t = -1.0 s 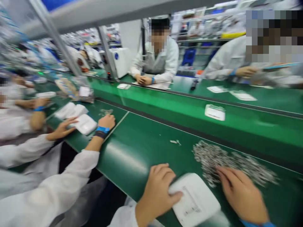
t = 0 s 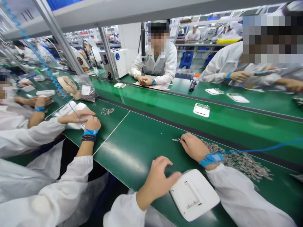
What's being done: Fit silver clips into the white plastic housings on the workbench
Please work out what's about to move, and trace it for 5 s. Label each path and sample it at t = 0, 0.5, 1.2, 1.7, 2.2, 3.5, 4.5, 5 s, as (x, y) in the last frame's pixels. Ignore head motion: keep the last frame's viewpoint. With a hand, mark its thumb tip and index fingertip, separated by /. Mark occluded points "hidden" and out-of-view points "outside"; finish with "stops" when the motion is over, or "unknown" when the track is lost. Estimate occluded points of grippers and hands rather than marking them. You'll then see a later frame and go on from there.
white plastic housing: (194, 194) (194, 194) (194, 194) (194, 194) (194, 194) (183, 187) (187, 181) (190, 180)
small silver clip: (180, 140) (178, 134) (178, 136) (175, 135) (180, 140) hidden hidden hidden
left hand: (178, 171)/(174, 164) (179, 136)/(177, 136) (179, 136)/(176, 136) (176, 137)/(171, 130) (173, 138)/(173, 134) (171, 171)/(170, 172) stops
right hand: (181, 139)/(182, 142) (183, 135)/(180, 134) (180, 135)/(180, 137) (176, 135)/(179, 135) (182, 141)/(179, 142) (178, 171)/(179, 171) (187, 180)/(179, 175) (187, 179)/(180, 176)

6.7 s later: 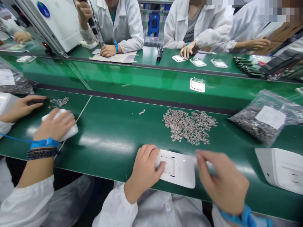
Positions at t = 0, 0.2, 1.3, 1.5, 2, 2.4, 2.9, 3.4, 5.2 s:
white plastic housing: (175, 168) (177, 171) (171, 177) (169, 176) (161, 176) (164, 173) (163, 172) (166, 173) (109, 140)
small silver clip: hidden (196, 144) (169, 154) (164, 153) (161, 157) hidden hidden hidden hidden
left hand: (162, 161)/(161, 154) (161, 164)/(162, 156) (161, 160)/(157, 162) (159, 158)/(157, 160) (157, 156)/(157, 160) (159, 158)/(157, 159) (159, 158)/(159, 156) (159, 158)/(158, 155) (95, 147)/(92, 148)
right hand: (196, 158)/(193, 153) (199, 145)/(199, 143) (178, 157)/(173, 157) (175, 161)/(170, 160) (165, 160)/(165, 164) (163, 159)/(166, 159) (171, 167)/(165, 162) (173, 166)/(168, 164) (184, 144)/(178, 139)

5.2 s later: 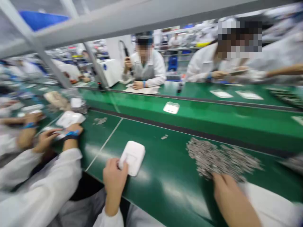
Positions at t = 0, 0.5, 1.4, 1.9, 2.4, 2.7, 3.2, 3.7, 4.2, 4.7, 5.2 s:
white plastic housing: (133, 158) (83, 136) stops
white plastic housing: (270, 205) (270, 205) (270, 205) (270, 205) (270, 205) (270, 205) (241, 210) (220, 214) (176, 201) (172, 203) (174, 203)
small silver clip: hidden hidden (183, 166) (183, 169) (182, 166) (186, 172) hidden hidden hidden hidden hidden
left hand: (121, 162)/(118, 163) (175, 178)/(170, 165) (162, 158)/(164, 158) (179, 170)/(182, 172) (179, 167)/(183, 163) (182, 173)/(186, 171) (212, 217)/(210, 208) (200, 213)/(198, 199) (172, 198)/(181, 186) (170, 192)/(177, 189) (169, 189)/(176, 187)

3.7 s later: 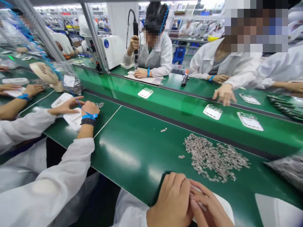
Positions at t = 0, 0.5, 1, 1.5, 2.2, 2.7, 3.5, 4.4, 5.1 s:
white plastic housing: (220, 208) (178, 193) (173, 195) (175, 195) (186, 194) (178, 187) (165, 190) (177, 193) (183, 197)
left hand: (191, 201)/(191, 189) (166, 187)/(177, 177) (164, 181)/(172, 179) (164, 178)/(172, 177) (166, 176)/(173, 173) (168, 176)/(173, 173) (167, 178)/(170, 177) (169, 177)/(171, 177) (169, 179)/(171, 181)
right hand: (193, 202)/(190, 196) (185, 180)/(184, 184) (174, 179)/(173, 183) (174, 177)/(170, 179) (181, 187)/(175, 184) (179, 186)/(175, 184) (175, 182)/(173, 184) (177, 185)/(173, 184) (177, 182)/(173, 177)

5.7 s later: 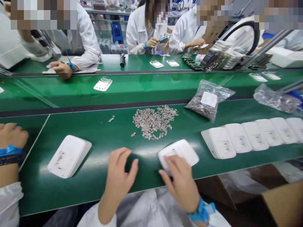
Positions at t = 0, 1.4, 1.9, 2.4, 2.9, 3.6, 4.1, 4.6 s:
white plastic housing: (179, 156) (140, 176) (141, 181) (140, 179) (139, 176) (138, 176) (80, 158) outside
white plastic housing: (219, 143) (219, 143) (219, 143) (219, 143) (219, 143) (219, 143) (214, 142) (141, 184)
left hand: (133, 160)/(131, 152) (133, 167)/(136, 161) (132, 170)/(134, 166) (136, 163)/(134, 159) (136, 166)/(136, 164) (137, 164)/(137, 165) (83, 165)/(73, 162) (139, 165)/(140, 160)
right hand: (165, 173)/(166, 161) (144, 162)/(143, 165) (135, 166)/(138, 166) (136, 171)/(138, 165) (148, 172)/(142, 166) (148, 170)/(142, 167) (203, 148)/(220, 140) (141, 172)/(135, 170)

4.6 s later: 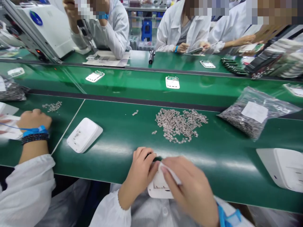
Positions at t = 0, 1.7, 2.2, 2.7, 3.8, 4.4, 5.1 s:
white plastic housing: (162, 182) hidden hidden (159, 161) (159, 174) (161, 172) (165, 173)
left hand: (157, 162)/(159, 158) (140, 77)/(140, 76) (142, 106)/(142, 108) (154, 158)/(152, 149) (160, 157)/(156, 158) (161, 154)/(156, 156) (158, 159)/(158, 157)
right hand: (164, 170)/(158, 166) (158, 83)/(158, 79) (150, 102)/(144, 99) unknown

